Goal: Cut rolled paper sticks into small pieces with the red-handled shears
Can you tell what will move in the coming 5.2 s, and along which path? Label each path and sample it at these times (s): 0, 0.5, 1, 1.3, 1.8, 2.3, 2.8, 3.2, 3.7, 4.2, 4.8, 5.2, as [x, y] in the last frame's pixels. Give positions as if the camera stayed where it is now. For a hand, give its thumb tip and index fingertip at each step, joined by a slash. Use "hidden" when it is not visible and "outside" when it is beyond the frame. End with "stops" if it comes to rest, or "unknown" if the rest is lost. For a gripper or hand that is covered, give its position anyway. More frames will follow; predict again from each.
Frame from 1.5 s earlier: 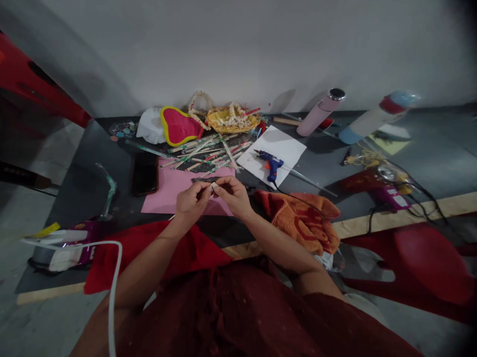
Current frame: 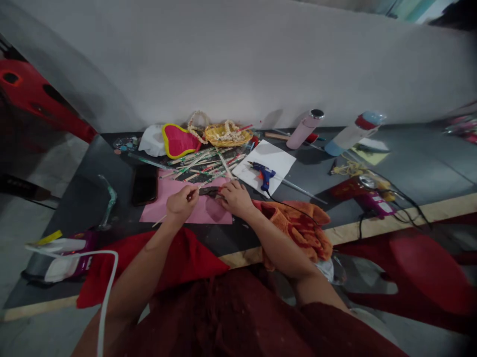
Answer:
red-handled shears: [218, 192] [237, 176] [219, 185] [218, 186] [217, 188] [218, 190] stops
rolled paper stick: [195, 191] [193, 188] [188, 181] [190, 185] [193, 188] [194, 191] stops
left hand: [196, 192]/[196, 190] [195, 191]/[195, 186] [195, 178]/[197, 179] [199, 183]/[201, 185] [201, 187]/[203, 191] [200, 189]/[202, 194] [202, 191]/[206, 194] [204, 194]/[205, 201] [203, 190]/[204, 190] [203, 193]/[204, 203] [200, 191]/[204, 192] [202, 192]/[206, 196]
right hand: [218, 200]/[220, 194] [228, 187]/[231, 185] [229, 200]/[218, 187] [228, 200]/[218, 187] [225, 201]/[220, 185] [225, 196]/[220, 183] [227, 199]/[220, 179] [226, 201]/[218, 181] [226, 196]/[221, 181] stops

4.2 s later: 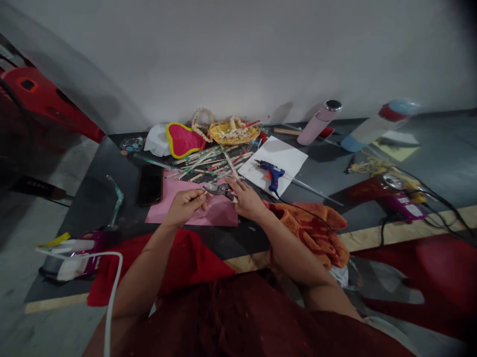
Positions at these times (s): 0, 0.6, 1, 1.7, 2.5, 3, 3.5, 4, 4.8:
rolled paper stick: [201, 195] [202, 193] [201, 195] [201, 198] [201, 195] [199, 192] [200, 197] [199, 194] [190, 196]
left hand: [207, 195]/[208, 205] [204, 193]/[208, 193] [206, 194]/[210, 198] [208, 199]/[211, 204] [206, 194]/[208, 200] [204, 191]/[207, 192] [207, 197]/[208, 203] [205, 193]/[208, 197] [196, 194]/[200, 201]

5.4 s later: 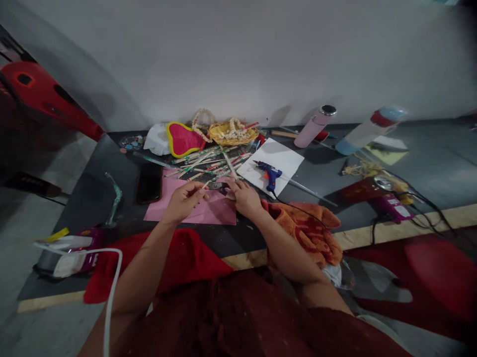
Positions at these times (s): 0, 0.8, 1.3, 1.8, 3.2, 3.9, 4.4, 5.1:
rolled paper stick: [203, 186] [216, 201] stops
left hand: [205, 191]/[207, 188] [217, 202]/[219, 202] [216, 198]/[218, 198] [216, 197]/[219, 194] [219, 202]/[221, 202] [218, 197]/[219, 200] stops
right hand: [223, 199]/[226, 180] [224, 196]/[224, 207] [231, 189]/[229, 201] [231, 190]/[226, 194] [225, 199]/[223, 201] [222, 198]/[220, 199] stops

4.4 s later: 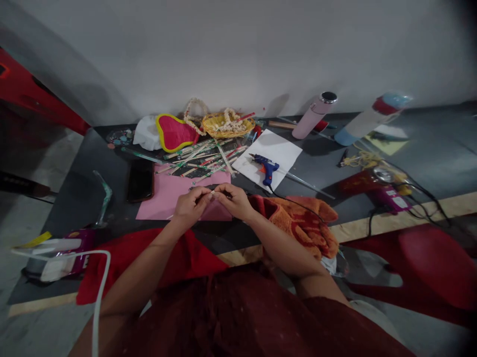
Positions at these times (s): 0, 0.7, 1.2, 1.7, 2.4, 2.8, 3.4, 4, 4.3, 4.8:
red-handled shears: [212, 186] [212, 186] [212, 186] [212, 186] [212, 186] [210, 191] [217, 188] [235, 176] [223, 179] [214, 185]
rolled paper stick: [209, 194] [209, 195] [208, 195] [208, 195] [194, 186] [191, 186] [191, 185] [190, 183] [187, 181] [189, 186]
left hand: [210, 195]/[212, 195] [210, 195]/[211, 194] [210, 196]/[210, 194] [210, 196]/[210, 194] [200, 187]/[199, 186] [196, 186]/[196, 184] [197, 186]/[196, 184] [194, 184]/[194, 184] [191, 182]/[191, 183] [195, 186]/[196, 186]
right hand: [214, 195]/[213, 194] [214, 195]/[213, 195] [214, 194]/[213, 195] [214, 195]/[213, 196] [217, 196]/[214, 196] [215, 196]/[215, 195] [218, 192]/[222, 187] [235, 190]/[231, 180] [226, 193]/[221, 189] [226, 199]/[216, 188]

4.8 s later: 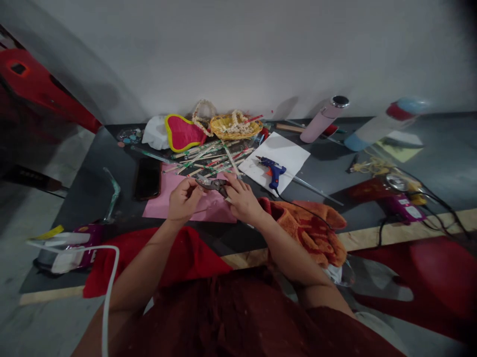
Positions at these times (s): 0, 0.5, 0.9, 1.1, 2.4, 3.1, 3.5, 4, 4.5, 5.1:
left hand: [202, 186]/[203, 187] [205, 190]/[205, 191] [206, 192]/[206, 194] stops
right hand: [232, 201]/[222, 189] [226, 200]/[223, 181] [228, 200]/[221, 181] [229, 198]/[222, 181] [228, 198]/[221, 178] [230, 197]/[223, 182] [231, 201]/[221, 179] [230, 202]/[220, 183] [232, 201]/[221, 179] [232, 199]/[222, 184]

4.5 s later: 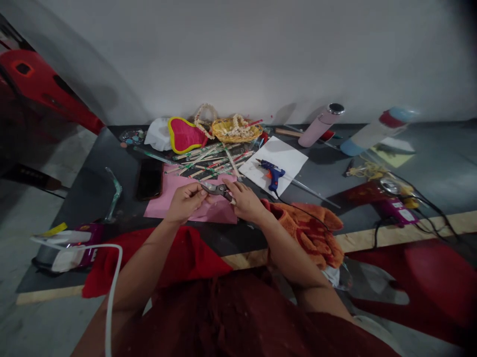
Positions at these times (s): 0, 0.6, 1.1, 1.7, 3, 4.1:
red-handled shears: [223, 191] [224, 191] [223, 193] [224, 189] [237, 178] [248, 189]
rolled paper stick: [200, 192] [200, 191] [201, 196] [200, 189] [203, 190] [217, 200]
left hand: [209, 191]/[209, 195] [209, 190]/[208, 195] [211, 194]/[212, 197] [208, 189]/[209, 191] [206, 190]/[206, 194] [219, 201]/[219, 202]
right hand: [233, 202]/[223, 180] [233, 200]/[224, 185] [233, 203]/[223, 181] [233, 197]/[225, 181] [236, 189]/[242, 169] [225, 196]/[224, 208]

